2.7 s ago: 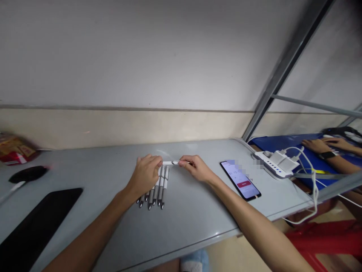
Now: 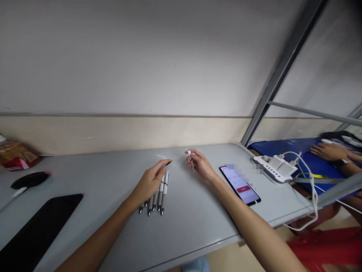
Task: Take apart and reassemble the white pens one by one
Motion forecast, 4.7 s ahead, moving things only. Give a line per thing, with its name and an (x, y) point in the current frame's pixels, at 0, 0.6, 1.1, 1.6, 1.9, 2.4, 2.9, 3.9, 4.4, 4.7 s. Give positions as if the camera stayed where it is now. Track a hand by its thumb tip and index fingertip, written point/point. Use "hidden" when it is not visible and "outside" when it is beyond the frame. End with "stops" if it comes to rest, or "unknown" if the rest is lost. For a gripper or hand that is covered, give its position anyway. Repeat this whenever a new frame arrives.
white pen with grey grip: (189, 156) (174, 170) (172, 172) (174, 170) (174, 169) (174, 170) (172, 174) (172, 178) (195, 162) (199, 163)
left hand: (166, 168)/(170, 163) (169, 174)/(173, 173) (167, 174)/(169, 179) (166, 170)/(165, 176) (166, 168)/(165, 173) (166, 171)/(165, 175) (164, 172)/(168, 175) (164, 179)/(166, 185) (169, 177)/(171, 175) (169, 181)/(168, 181)
right hand: (190, 154)/(186, 154) (179, 172)/(174, 170) (175, 174)/(173, 173) (177, 171)/(175, 171) (179, 170)/(175, 170) (178, 171)/(175, 170) (176, 174)/(173, 176) (174, 177)/(174, 185) (196, 149)/(192, 151) (199, 148)/(198, 145)

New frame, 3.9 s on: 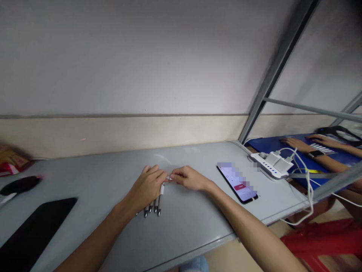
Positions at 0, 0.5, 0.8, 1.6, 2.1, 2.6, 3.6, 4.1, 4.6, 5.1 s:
white pen with grey grip: (169, 178) (192, 160) (196, 162) (196, 162) (196, 163) (194, 165) (201, 179) (202, 184) stops
white pen with grey grip: (161, 193) (161, 193) (161, 193) (165, 188) (165, 182) (151, 178) (167, 176) (168, 172) stops
left hand: (161, 179)/(163, 185) (166, 177)/(168, 175) (166, 181)/(166, 181) (171, 187)/(171, 188) (168, 182)/(171, 182) (157, 164)/(157, 162) (168, 178)/(171, 174) (166, 174)/(169, 174) (157, 174)/(161, 179) (164, 172)/(163, 179)
right hand: (171, 177)/(171, 184) (193, 147)/(189, 150) (196, 146)/(195, 144) (194, 147)/(193, 144) (194, 148)/(193, 145) (191, 149)/(193, 152) (193, 161)/(192, 159) (180, 167)/(188, 175) (178, 169)/(177, 168) (179, 168)/(181, 173)

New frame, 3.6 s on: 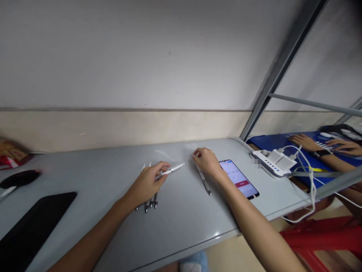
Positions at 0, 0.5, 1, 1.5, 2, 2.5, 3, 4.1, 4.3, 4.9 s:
white pen with grey grip: (167, 172) (169, 168) (169, 165) (170, 167) (172, 168) (174, 163) (173, 165) (170, 164) stops
left hand: (168, 174)/(171, 170) (166, 170)/(170, 170) (157, 170)/(161, 175) (164, 169)/(163, 175) (165, 171)/(167, 170) (163, 169)/(170, 165) (163, 170)/(168, 168) (162, 168)/(164, 169) stops
right hand: (194, 157)/(193, 156) (181, 163)/(189, 171) (179, 166)/(177, 164) (180, 164)/(182, 169) (179, 169)/(176, 160) (187, 163)/(181, 163) (184, 164)/(176, 163) (182, 165)/(181, 165) (181, 165)/(180, 163) (182, 162)/(181, 166)

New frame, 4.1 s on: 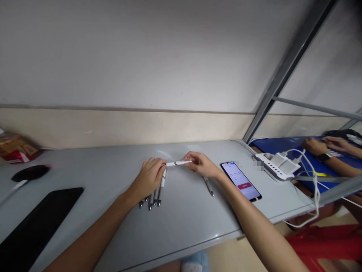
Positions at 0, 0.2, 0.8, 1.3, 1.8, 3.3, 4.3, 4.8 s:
white pen with grey grip: (173, 164) (172, 163) (172, 164) (171, 164) (174, 161) (199, 161) (202, 177) (202, 177)
left hand: (165, 167)/(167, 169) (165, 166)/(167, 168) (165, 167)/(168, 170) (165, 167)/(166, 172) (164, 167)/(168, 168) (170, 183)/(172, 183) stops
right hand: (185, 164)/(184, 165) (184, 165)/(183, 163) (185, 162)/(183, 166) (182, 169)/(178, 161) (185, 156)/(184, 162) (196, 151)/(192, 149) (196, 167)/(198, 163) (195, 166)/(196, 161)

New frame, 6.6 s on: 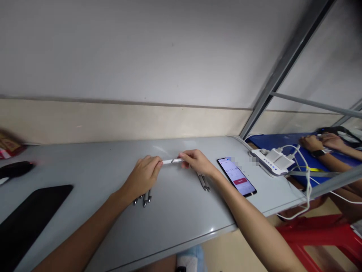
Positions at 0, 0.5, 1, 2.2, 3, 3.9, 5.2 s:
white pen with grey grip: (169, 162) (171, 161) (173, 158) (169, 162) (170, 159) (169, 162) (200, 156)
left hand: (162, 164)/(161, 170) (163, 166)/(164, 168) (162, 165)/(168, 161) (161, 165)/(163, 167) (157, 157)/(158, 164) (160, 166)/(160, 174) (152, 165)/(158, 163)
right hand: (179, 160)/(179, 163) (178, 165)/(176, 155) (185, 159)/(181, 158) (176, 163)/(174, 162) (181, 156)/(178, 157) (179, 159)/(175, 160) (200, 137)/(196, 136)

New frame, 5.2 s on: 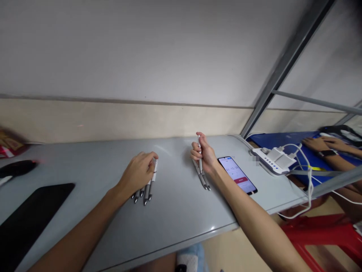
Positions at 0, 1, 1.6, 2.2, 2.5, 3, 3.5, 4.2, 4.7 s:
white pen with grey grip: (200, 154) (200, 154) (198, 155) (200, 155) (201, 155) (201, 155) (201, 153) (195, 171) (196, 172)
left hand: (153, 163)/(158, 161) (154, 167)/(158, 161) (154, 168)/(158, 162) (155, 166)/(158, 161) (154, 167)/(158, 161) (154, 163)/(156, 161) (154, 164)/(156, 160) (162, 169)/(159, 164) (165, 171)/(162, 170)
right hand: (200, 136)/(197, 135) (199, 137)/(198, 137) (197, 138)/(195, 138) (198, 137)/(197, 137) (199, 136)/(198, 137) (200, 135)/(201, 139) (200, 136)/(199, 136) (186, 157)/(189, 156) (189, 160)/(189, 156)

